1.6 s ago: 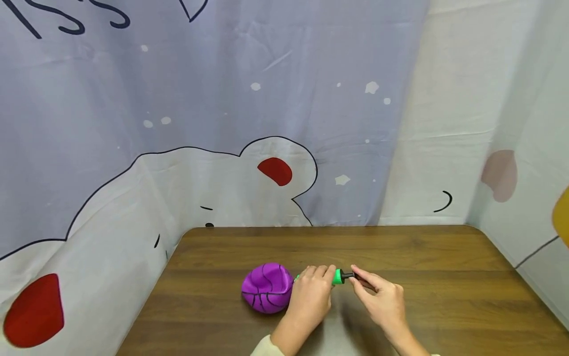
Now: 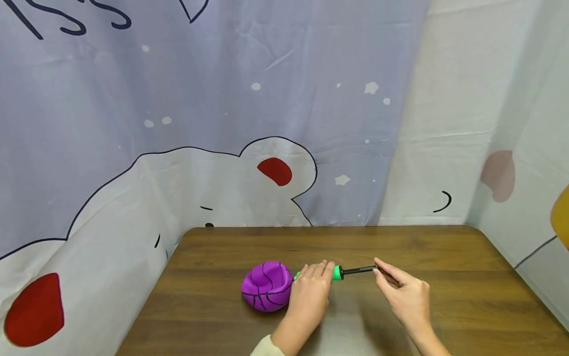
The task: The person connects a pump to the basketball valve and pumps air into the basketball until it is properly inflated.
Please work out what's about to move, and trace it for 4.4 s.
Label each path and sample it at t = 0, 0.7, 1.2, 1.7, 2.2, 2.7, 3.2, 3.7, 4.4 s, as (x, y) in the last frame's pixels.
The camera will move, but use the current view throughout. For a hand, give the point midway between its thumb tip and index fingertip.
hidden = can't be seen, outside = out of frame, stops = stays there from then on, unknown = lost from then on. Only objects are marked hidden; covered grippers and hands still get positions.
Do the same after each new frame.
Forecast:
right hand: (372, 264) (353, 268) (367, 263) (375, 261) (346, 269) (383, 260) (366, 265) (352, 268) (378, 260)

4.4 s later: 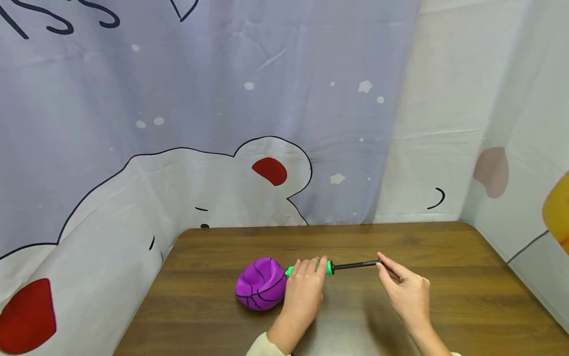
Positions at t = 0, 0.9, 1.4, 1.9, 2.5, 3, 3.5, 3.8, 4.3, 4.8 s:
right hand: (373, 258) (365, 259) (363, 259) (340, 266) (376, 257) (337, 265) (368, 259) (373, 257) (336, 267) (371, 257)

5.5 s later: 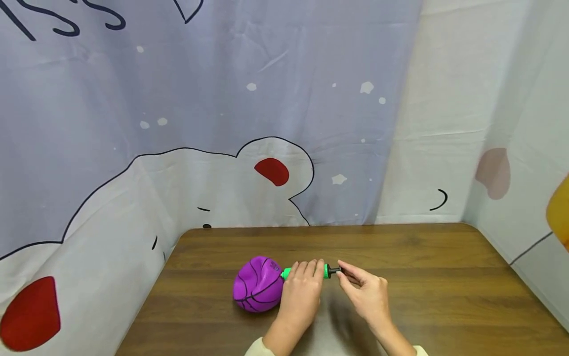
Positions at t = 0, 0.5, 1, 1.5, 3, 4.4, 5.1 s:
right hand: (336, 266) (368, 260) (359, 261) (344, 269) (357, 263) (367, 260) (342, 265)

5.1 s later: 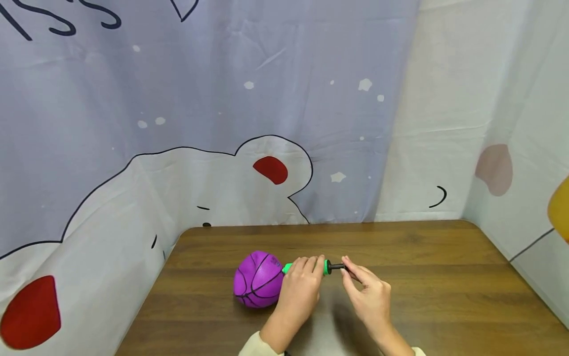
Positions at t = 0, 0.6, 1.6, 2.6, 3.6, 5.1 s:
right hand: (341, 263) (368, 256) (349, 260) (336, 268) (361, 258) (343, 265)

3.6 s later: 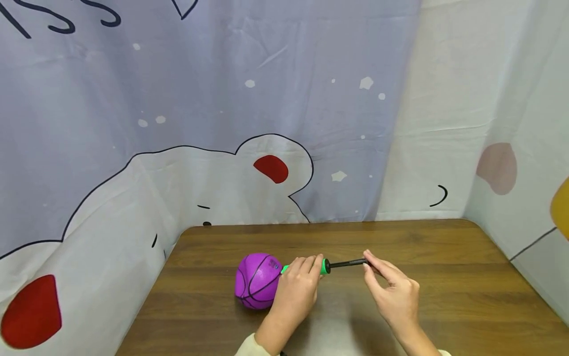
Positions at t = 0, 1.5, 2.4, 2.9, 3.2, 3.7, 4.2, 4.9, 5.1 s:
right hand: (362, 258) (344, 264) (374, 257) (337, 261) (342, 263) (373, 253) (340, 263) (371, 259) (373, 257)

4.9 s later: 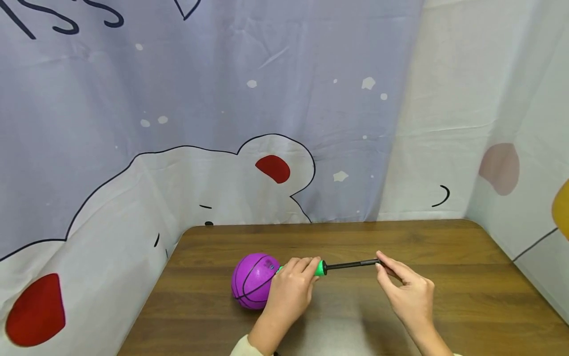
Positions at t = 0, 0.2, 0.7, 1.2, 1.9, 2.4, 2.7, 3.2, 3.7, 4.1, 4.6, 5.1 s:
right hand: (373, 259) (375, 257) (337, 265) (365, 259) (364, 261) (344, 268) (367, 261) (369, 261) (339, 268) (368, 260) (369, 260) (338, 268)

